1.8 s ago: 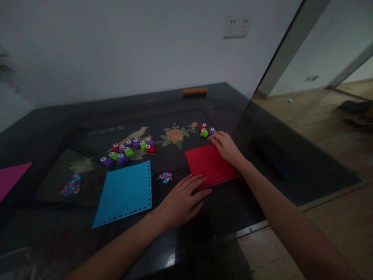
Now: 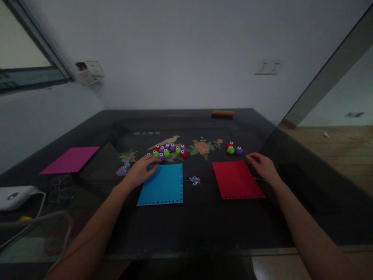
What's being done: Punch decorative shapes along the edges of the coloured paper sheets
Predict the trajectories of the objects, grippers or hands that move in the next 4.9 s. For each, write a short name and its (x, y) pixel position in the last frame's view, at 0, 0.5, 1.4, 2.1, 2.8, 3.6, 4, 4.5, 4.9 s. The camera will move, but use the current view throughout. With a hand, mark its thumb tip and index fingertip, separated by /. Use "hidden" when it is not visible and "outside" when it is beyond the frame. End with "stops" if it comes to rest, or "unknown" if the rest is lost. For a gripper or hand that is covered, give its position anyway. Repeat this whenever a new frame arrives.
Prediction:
bright blue paper sheet: (163, 184) (163, 184) (163, 184) (163, 183) (161, 176) (175, 156) (175, 153) stops
left hand: (158, 166)/(161, 162) (159, 174)/(160, 164) (159, 180)/(160, 165) (157, 173)/(158, 164) (152, 158)/(149, 158) (159, 160)/(158, 167) stops
right hand: (248, 157)/(246, 158) (238, 155)/(236, 155) (176, 176)/(176, 164) (180, 169)/(180, 168) (179, 164)/(183, 166) (186, 152)/(185, 153) (185, 152)/(184, 151) (184, 156)/(184, 154) (183, 159)/(182, 152)

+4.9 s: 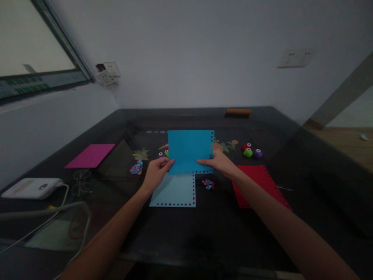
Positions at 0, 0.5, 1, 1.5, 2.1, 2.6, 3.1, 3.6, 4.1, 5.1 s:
bright blue paper sheet: (191, 152) (202, 153) (229, 156) (226, 160) (225, 160) (226, 161) (227, 161) (227, 162) (231, 159) (232, 157)
left hand: (175, 161)/(171, 168) (181, 165)/(180, 171) (206, 166)/(205, 171) (205, 171)/(204, 176) (205, 172)/(204, 177) (204, 172)/(203, 177) (204, 171)/(203, 176) (204, 172)/(203, 176) (190, 160)/(192, 163) (198, 159)/(197, 153)
right hand: (197, 161)/(196, 153) (208, 163)/(207, 158) (239, 169)/(235, 166) (235, 174)/(232, 177) (235, 176)/(233, 177) (234, 176)/(231, 175) (233, 177)/(231, 175) (231, 178)/(229, 175) (234, 175)/(232, 168) (237, 172)/(233, 168)

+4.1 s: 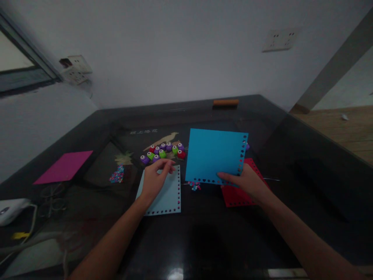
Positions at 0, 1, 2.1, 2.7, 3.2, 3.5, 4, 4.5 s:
bright blue paper sheet: (215, 157) (216, 154) (219, 153) (221, 152) (227, 149) (227, 151) stops
red craft punch: (182, 155) (183, 153) (186, 171) (190, 178) stops
left hand: (171, 162)/(175, 165) (184, 158)/(183, 151) (190, 175)/(190, 166) (190, 174)/(190, 169) (194, 180)/(192, 174) stops
right hand: (218, 174)/(217, 166) (221, 171)/(219, 166) (222, 170)/(221, 166) (221, 169)/(219, 163) (222, 167)/(222, 164) (221, 168)/(222, 161) (221, 169)/(222, 164) (220, 171)/(222, 169)

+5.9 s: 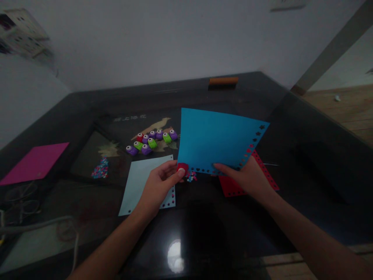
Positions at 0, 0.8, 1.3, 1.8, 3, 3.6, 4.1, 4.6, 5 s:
right hand: (215, 163)/(214, 152) (215, 164)/(214, 158) (215, 164)/(215, 160) (215, 164)/(214, 160) (214, 165)/(216, 163) (215, 165)/(215, 163) (214, 165)/(215, 164) (215, 165)/(214, 159) (214, 165)/(215, 160)

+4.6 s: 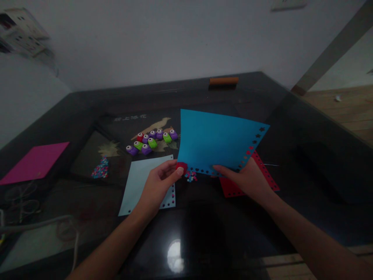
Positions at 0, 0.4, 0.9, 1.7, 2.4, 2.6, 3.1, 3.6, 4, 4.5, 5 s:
bright blue paper sheet: (217, 145) (217, 145) (218, 144) (219, 144) (221, 143) (221, 143) (219, 141) (218, 141) (219, 140) (227, 133) (225, 134)
left hand: (184, 168)/(184, 163) (184, 168)/(184, 163) (184, 168)/(184, 162) (184, 169)/(184, 163) (183, 168)/(184, 162) (182, 169)/(184, 161) (184, 168)/(185, 160) (187, 169)/(187, 163) (188, 170)/(187, 163) (188, 172)/(188, 165) (185, 172)/(191, 170)
right hand: (214, 165)/(214, 159) (214, 165)/(215, 160) (215, 166)/(214, 158) (215, 166)/(214, 158) (215, 166)/(214, 152) (215, 165)/(214, 152) (214, 166)/(214, 157) (219, 162)/(218, 160) (220, 160)/(219, 159) (223, 155)/(223, 149) (223, 155)/(222, 152)

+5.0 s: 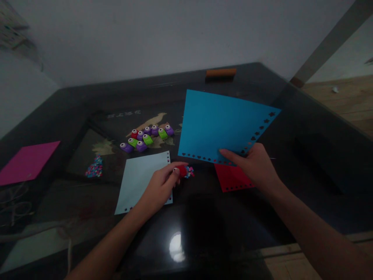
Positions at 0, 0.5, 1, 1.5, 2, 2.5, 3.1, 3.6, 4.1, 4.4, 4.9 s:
bright blue paper sheet: (222, 128) (221, 129) (221, 129) (223, 127) (225, 127) (253, 129) (276, 144) (262, 160) (262, 158) (251, 164) (244, 158)
red craft punch: (181, 170) (180, 169) (190, 178) (183, 173) (180, 169) (177, 166) (194, 145) (219, 123) (224, 121) stops
left hand: (181, 168)/(188, 166) (185, 167)/(189, 167) (192, 185)/(199, 176) (188, 177)/(190, 168) (186, 174)/(187, 163) (183, 170)/(182, 159) (198, 150)/(199, 138) (222, 127)/(221, 122) unknown
right hand: (220, 150)/(219, 146) (220, 150)/(220, 149) (220, 150)/(219, 148) (224, 147)/(221, 150) (231, 141)/(230, 134) (262, 140)/(259, 134) (287, 152)/(282, 147) (282, 161)/(270, 154) (282, 162)/(269, 155) (271, 167)/(260, 157) (266, 158)/(262, 153)

